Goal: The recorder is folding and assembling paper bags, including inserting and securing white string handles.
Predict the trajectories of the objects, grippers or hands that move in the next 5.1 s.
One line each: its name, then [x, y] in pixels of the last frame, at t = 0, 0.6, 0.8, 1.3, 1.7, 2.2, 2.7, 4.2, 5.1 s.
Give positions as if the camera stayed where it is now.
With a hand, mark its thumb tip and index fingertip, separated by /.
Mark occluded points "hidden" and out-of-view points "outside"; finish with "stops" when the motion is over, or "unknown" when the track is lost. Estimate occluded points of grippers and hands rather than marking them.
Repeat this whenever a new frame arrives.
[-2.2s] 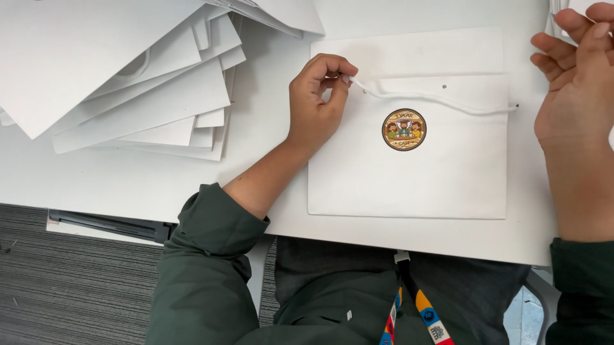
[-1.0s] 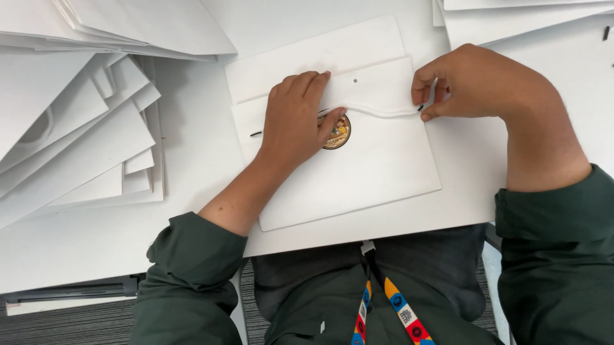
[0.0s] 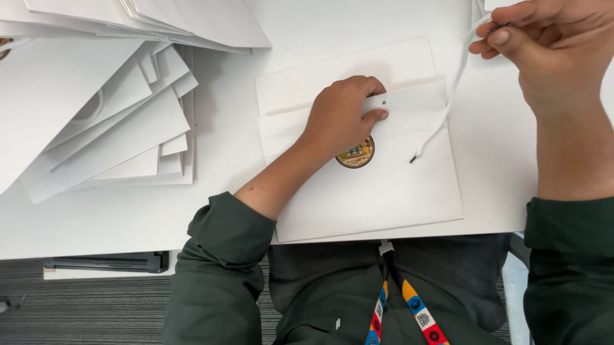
white paper bag with round logo: [359, 140] [347, 142] [348, 144] [350, 146] [348, 147] [347, 149] [350, 151] [390, 154] [364, 157]
white cord handle with black tips: [457, 81] [448, 105] [419, 120] [410, 121] [411, 121] [397, 111] [437, 119] hidden [452, 135]
left hand: [383, 115]/[376, 98] [374, 106]/[372, 95] [370, 111]/[372, 97] [371, 112]/[377, 99] [370, 105]/[377, 99] [381, 112]/[380, 104] [385, 113]/[381, 106] [428, 115]/[440, 98] [395, 117]/[395, 116]
right hand: [505, 24]/[499, 24] [422, 90]/[411, 84] [388, 104]/[393, 103] [381, 98]/[378, 100] [383, 99]/[382, 103] [385, 107]/[379, 102] [389, 90]/[384, 88] [423, 83]/[420, 86] [414, 110]/[412, 118]

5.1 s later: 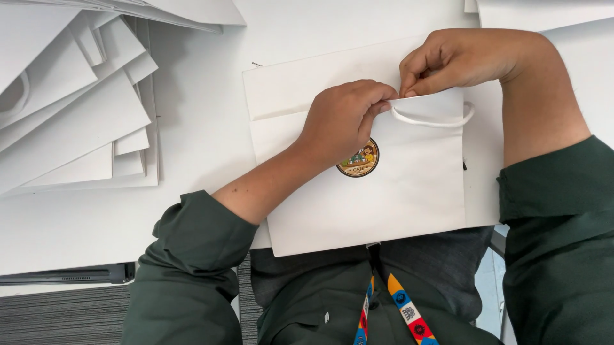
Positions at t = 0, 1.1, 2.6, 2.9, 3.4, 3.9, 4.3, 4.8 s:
white paper bag with round logo: [353, 146] [345, 145] [333, 145] [333, 145] [333, 145] [342, 142] [342, 143] [338, 145]
white cord handle with black tips: [449, 125] [438, 142] [379, 96] [337, 102] [336, 112] [348, 122] [344, 126] [340, 132]
left hand: [390, 103]/[390, 101] [369, 92]/[379, 94] [328, 114]/[329, 104] [317, 99]/[318, 100] [321, 99]/[311, 69] [307, 139]/[292, 115] [311, 132]/[300, 113] [312, 133]/[303, 113]
right hand: [409, 94]/[406, 103] [470, 130]/[473, 116] [390, 67]/[408, 85] [408, 65]/[430, 53] [344, 78]/[351, 77] [317, 119]/[320, 113] [303, 121]/[307, 126] [313, 114]/[311, 119]

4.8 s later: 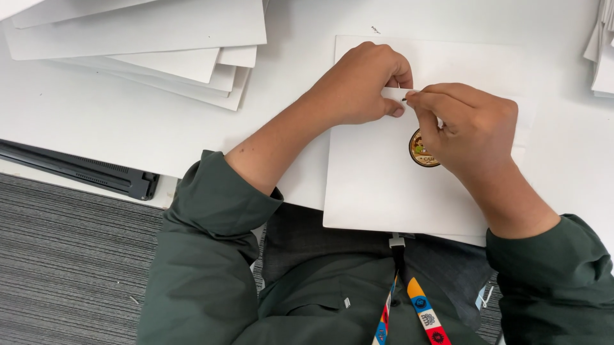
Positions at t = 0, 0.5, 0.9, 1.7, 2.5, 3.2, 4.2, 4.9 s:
white cord handle with black tips: [439, 123] [436, 129] [434, 134] [430, 137] [421, 138] [418, 139] [441, 137] [450, 126]
left hand: [402, 116]/[401, 94] [397, 109]/[399, 90] [402, 104]/[400, 95] [400, 98]/[399, 96] [393, 94]/[398, 96] [392, 102]/[397, 102] [386, 98]/[394, 100] [390, 100]/[400, 104]
right hand: [417, 97]/[415, 100] [406, 96]/[406, 102] [445, 97]/[430, 87] [409, 94]/[403, 99] [416, 96]/[412, 106] [410, 104]/[425, 105] [446, 149]/[444, 144] [475, 133]/[472, 124]

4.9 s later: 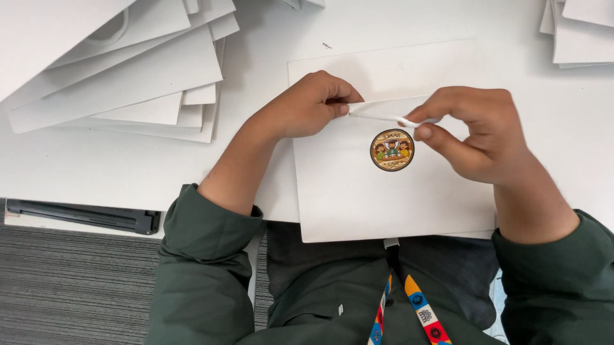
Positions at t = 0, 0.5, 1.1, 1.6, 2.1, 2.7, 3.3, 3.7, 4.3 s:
white paper bag with round logo: [390, 142] [390, 152] [392, 129] [392, 129] [392, 129] [392, 129] [374, 131] [411, 83] [415, 96]
white cord handle with black tips: [405, 122] [366, 131] [370, 139] [370, 139] [370, 139] [370, 139] [370, 139] [408, 115] hidden
white cord handle with black tips: hidden hidden hidden outside outside outside [484, 66] [559, 67] [528, 115]
left hand: [348, 108]/[359, 108] [344, 107]/[356, 106] [384, 81]/[405, 61] outside outside [520, 105]/[535, 125] [295, 120]/[270, 90] [308, 94]/[273, 53] [313, 112]/[325, 116]
right hand: [421, 125]/[416, 118] [396, 156]/[389, 142] outside outside outside [496, 112]/[506, 62] [461, 91]/[491, 82] [514, 70]/[540, 35] [523, 110]/[518, 99]

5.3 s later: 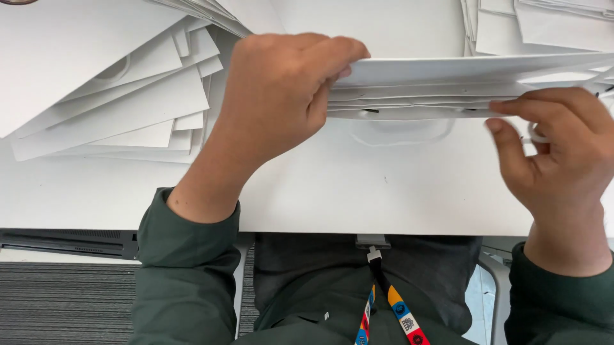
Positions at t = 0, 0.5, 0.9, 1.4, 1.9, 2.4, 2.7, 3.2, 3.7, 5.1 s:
white paper bag with round logo: [451, 84] [444, 72] [433, 65] [442, 78] [466, 63] [442, 79] [435, 83] [425, 87] [438, 77] [446, 83]
white cord handle with black tips: [403, 142] [422, 155] [416, 155] [425, 178] [467, 160] [467, 165] [468, 172] [472, 171] [468, 169] [496, 172]
white cord handle with black tips: [535, 134] [545, 118] [521, 117] [561, 135] [544, 131] [548, 137] [545, 153] [503, 111] [548, 67] [515, 118]
left hand: [334, 60]/[359, 57] [342, 35]/[351, 27] [326, 14]/[339, 4] [337, 14]/outside [419, 132]/[431, 103] [459, 128]/[450, 138] [437, 136]/[458, 136] [435, 129]/[476, 99] [438, 124]/[499, 109] [457, 121]/[486, 115]
right hand: [487, 123]/[500, 109] [494, 101]/[500, 87] [466, 118]/[479, 101] [512, 133]/[496, 114] [507, 116]/[497, 101] [501, 131]/[492, 111] [587, 99]/[561, 93] [593, 87]/[573, 100] outside/[601, 79] [523, 120]/[521, 114]

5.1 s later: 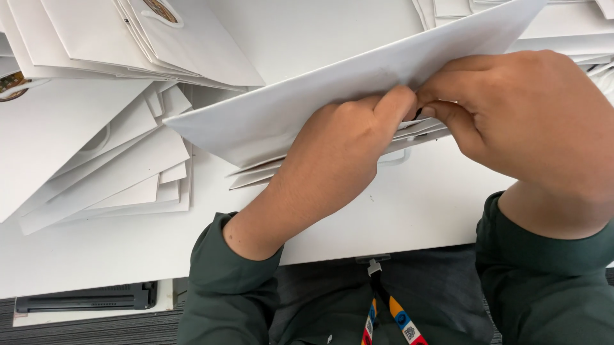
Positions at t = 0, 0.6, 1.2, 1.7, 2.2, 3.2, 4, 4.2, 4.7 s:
white paper bag with round logo: [345, 94] [336, 94] [331, 94] [326, 94] [327, 95] [321, 93] [307, 89] stops
white cord handle with black tips: [395, 161] [399, 156] [398, 153] [397, 151] [399, 155] [392, 151] [382, 146] stops
white cord handle with black tips: [427, 107] [423, 105] hidden hidden [406, 123] [399, 125] [391, 97] [393, 99] [395, 104]
left hand: [375, 122]/[394, 112] [375, 132]/[392, 124] [368, 130]/[393, 119] [370, 128]/[392, 117] [376, 130]/[395, 119] [367, 128]/[395, 116] [366, 128]/[378, 114] [365, 123]/[375, 111] [361, 121]/[372, 116]
right hand: [433, 108]/[432, 103] [429, 107]/[421, 101] [420, 102]/[419, 103] [417, 98]/[420, 99] [421, 104]/[418, 104] [414, 106]/[412, 101] [391, 112]/[404, 112] [394, 108]/[408, 106] [407, 110]/[414, 94]

